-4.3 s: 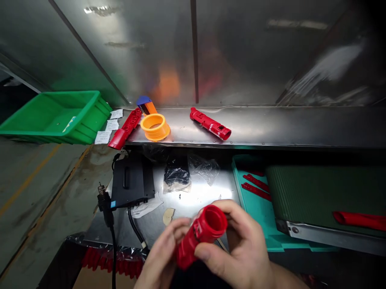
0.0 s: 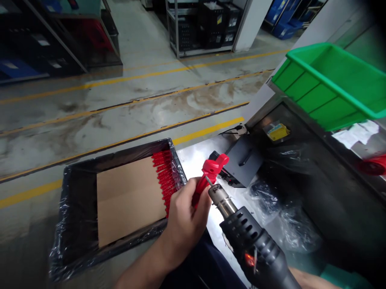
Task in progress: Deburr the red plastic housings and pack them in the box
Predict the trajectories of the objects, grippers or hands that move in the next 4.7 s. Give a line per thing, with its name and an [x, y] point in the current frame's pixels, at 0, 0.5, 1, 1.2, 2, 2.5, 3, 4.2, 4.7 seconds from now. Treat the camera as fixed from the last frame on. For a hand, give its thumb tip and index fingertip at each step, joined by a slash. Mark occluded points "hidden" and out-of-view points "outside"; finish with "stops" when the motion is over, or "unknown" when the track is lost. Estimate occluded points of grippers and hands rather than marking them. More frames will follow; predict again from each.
red plastic housing: [207, 178] [207, 178] [209, 178] [210, 177] [209, 174] [171, 166] [144, 165] hidden hidden
black heat gun: hidden hidden [255, 242] [256, 240] [235, 181] [228, 162] [224, 163] [216, 154] [218, 151]
left hand: [207, 189]/[201, 203] [206, 189]/[202, 202] [209, 187]/[203, 201] [209, 186]/[201, 202] [208, 182]/[208, 195] [161, 167]/[166, 164] [146, 162]/[144, 158] unknown

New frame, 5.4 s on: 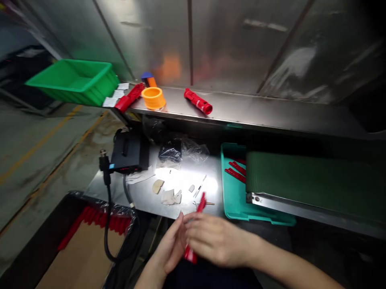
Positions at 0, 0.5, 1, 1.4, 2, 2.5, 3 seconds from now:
red plastic housing: [195, 228] [125, 228] [144, 207] [173, 213] [178, 218] [173, 228] [170, 227]
white cloth glove: [171, 197] [171, 199] [167, 190] [192, 184] [184, 194] [175, 198] [172, 199]
left hand: [186, 214]/[196, 217] [126, 214]/[130, 207] [148, 212]/[147, 206] [179, 218]/[179, 211] [186, 227]/[185, 221] [177, 240]/[175, 234] [172, 239]/[170, 236]
right hand: [201, 250]/[195, 246] [166, 201]/[169, 197] [145, 193]/[154, 195] [181, 199]/[182, 201] [180, 205]/[180, 190] [173, 215]/[172, 200] [168, 217]/[166, 204]

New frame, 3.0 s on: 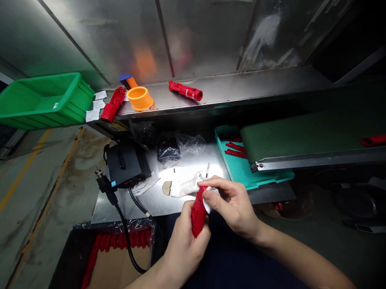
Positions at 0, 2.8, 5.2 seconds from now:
red plastic housing: [199, 213] [200, 245] [204, 215]
white cloth glove: [192, 188] [218, 198] [228, 208]
left hand: [207, 220]/[204, 218] [203, 224]/[201, 217] [214, 224]/[210, 214]
right hand: [202, 197]/[196, 187] [228, 195]/[230, 189] [218, 181]/[215, 195]

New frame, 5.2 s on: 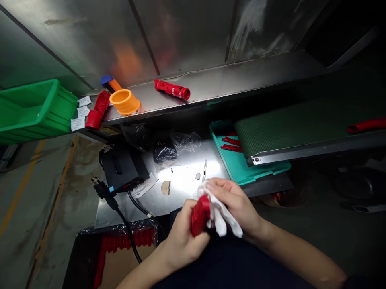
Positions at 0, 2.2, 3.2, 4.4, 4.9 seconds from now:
red plastic housing: [200, 217] [197, 217] [144, 195] [215, 165] [222, 166]
white cloth glove: [220, 211] [213, 217] [198, 177] stops
small gray metal piece: [198, 176] [198, 176] [157, 184] [227, 175] [233, 174]
left hand: [208, 227]/[204, 217] [199, 218]/[188, 212] [149, 187]/[147, 187] [209, 158]/[216, 158] [216, 158]/[222, 160]
right hand: [207, 186]/[206, 200] [199, 190]/[190, 189] [157, 180]/[163, 185] [231, 177]/[224, 178] [237, 176]/[231, 178]

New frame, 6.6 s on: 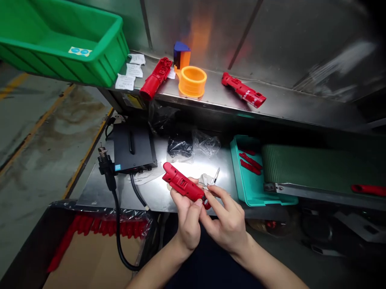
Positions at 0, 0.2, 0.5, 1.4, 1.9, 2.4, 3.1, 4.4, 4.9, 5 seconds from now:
red plastic housing: [186, 186] [188, 189] [214, 192] [208, 193] [194, 191] [187, 189] [163, 185] [277, 216] [289, 234] [290, 234]
slim craft knife: [216, 176] [216, 176] [216, 176] [216, 176] [216, 176] [216, 176] [216, 176] [372, 247] [377, 263] [378, 263]
small cutting pliers: hidden hidden hidden [233, 204] [208, 205] [198, 205] [212, 193] hidden hidden hidden
small gray metal piece: [204, 201] [206, 204] [230, 204] [211, 205] [196, 207] hidden hidden hidden hidden hidden
left hand: [198, 198]/[189, 184] [202, 203]/[191, 189] [231, 205]/[216, 189] [205, 181]/[207, 187] [192, 177]/[199, 182] [184, 176]/[191, 186] [168, 178]/[168, 176] [263, 186]/[286, 196] [271, 197]/[304, 206] [272, 197]/[302, 204]
right hand: [204, 203]/[202, 192] [208, 208]/[204, 193] [234, 201]/[227, 189] [230, 210]/[225, 209] [216, 210]/[213, 206] [208, 206]/[205, 201] [210, 199]/[211, 195] [351, 229]/[333, 212] [332, 237]/[336, 234] [333, 237]/[338, 235]

